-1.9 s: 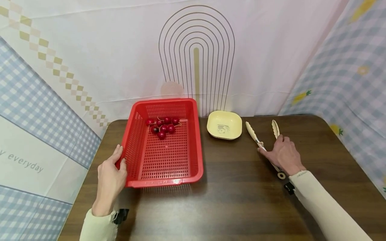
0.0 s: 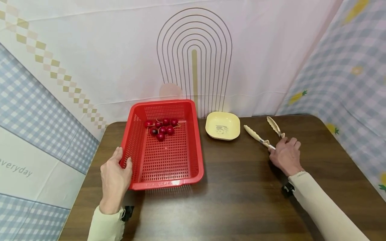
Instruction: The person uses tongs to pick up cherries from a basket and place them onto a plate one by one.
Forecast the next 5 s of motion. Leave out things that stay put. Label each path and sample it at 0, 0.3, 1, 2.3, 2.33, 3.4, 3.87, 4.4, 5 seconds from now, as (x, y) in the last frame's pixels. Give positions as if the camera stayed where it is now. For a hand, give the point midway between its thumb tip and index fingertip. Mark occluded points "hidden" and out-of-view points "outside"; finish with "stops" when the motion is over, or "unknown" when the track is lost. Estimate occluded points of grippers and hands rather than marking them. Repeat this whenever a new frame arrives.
cream-tipped metal tongs: (273, 141) (273, 141) (275, 141) (274, 140) (275, 140) (271, 149) (270, 148) (274, 143) (274, 142)
right hand: (280, 143) (281, 142) (281, 142) (280, 142) (280, 142) (274, 149) (274, 147) (279, 142) (279, 141)

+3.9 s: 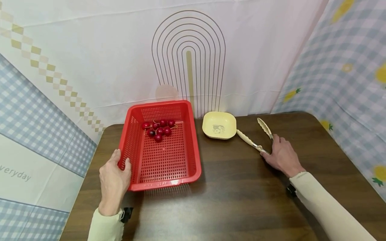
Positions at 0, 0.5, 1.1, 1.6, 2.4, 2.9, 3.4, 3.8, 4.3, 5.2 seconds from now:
cream-tipped metal tongs: (266, 146) (269, 141) (270, 140) (269, 140) (271, 137) (271, 136) (271, 133) (268, 131) (267, 130) (261, 127)
right hand: (270, 144) (274, 139) (274, 139) (274, 140) (276, 137) (276, 136) (276, 134) (273, 133) (272, 132) (265, 128)

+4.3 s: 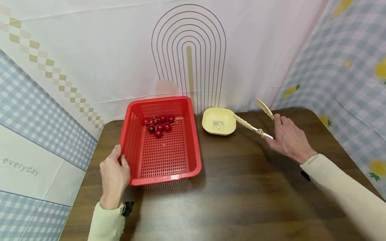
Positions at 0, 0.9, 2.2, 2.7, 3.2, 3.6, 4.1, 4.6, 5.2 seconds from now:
cream-tipped metal tongs: (267, 127) (260, 124) (254, 122) (250, 120) (246, 118) (243, 118) (242, 118) (241, 118) (236, 117)
right hand: (272, 128) (264, 124) (259, 124) (254, 122) (250, 118) (246, 118) (245, 119) (244, 119) (240, 118)

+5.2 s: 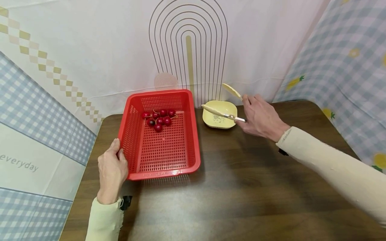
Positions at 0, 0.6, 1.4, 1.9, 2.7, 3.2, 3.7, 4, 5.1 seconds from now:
cream-tipped metal tongs: (238, 110) (235, 110) (228, 110) (222, 110) (219, 112) (219, 113) (217, 111) (215, 111) (202, 112)
right hand: (242, 112) (238, 110) (231, 110) (225, 110) (223, 112) (223, 112) (221, 111) (218, 110) (205, 110)

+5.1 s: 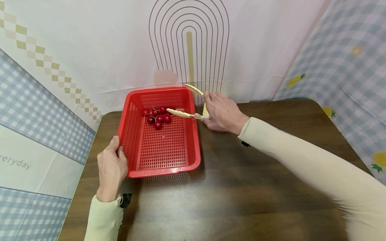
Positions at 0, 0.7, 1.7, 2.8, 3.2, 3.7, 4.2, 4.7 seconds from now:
cream-tipped metal tongs: (202, 110) (193, 110) (181, 114) (179, 117) (174, 120) (172, 123) (169, 126) (169, 127)
right hand: (205, 108) (195, 108) (185, 110) (183, 113) (179, 116) (178, 121) (176, 125) (178, 129)

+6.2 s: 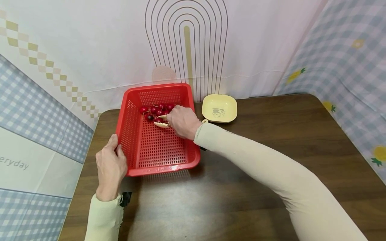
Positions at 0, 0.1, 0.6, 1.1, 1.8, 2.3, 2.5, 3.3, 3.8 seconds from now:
cream-tipped metal tongs: (170, 123) (170, 122) (172, 121) (174, 120) (178, 118) (181, 117) (182, 116) (190, 111) (195, 110)
red cherry: (159, 120) (159, 120) (161, 119) (162, 117) (164, 116) (165, 114) (166, 113) (171, 108) (175, 106)
right hand: (178, 124) (179, 123) (180, 122) (182, 121) (185, 121) (189, 120) (189, 120) (197, 113) (201, 111)

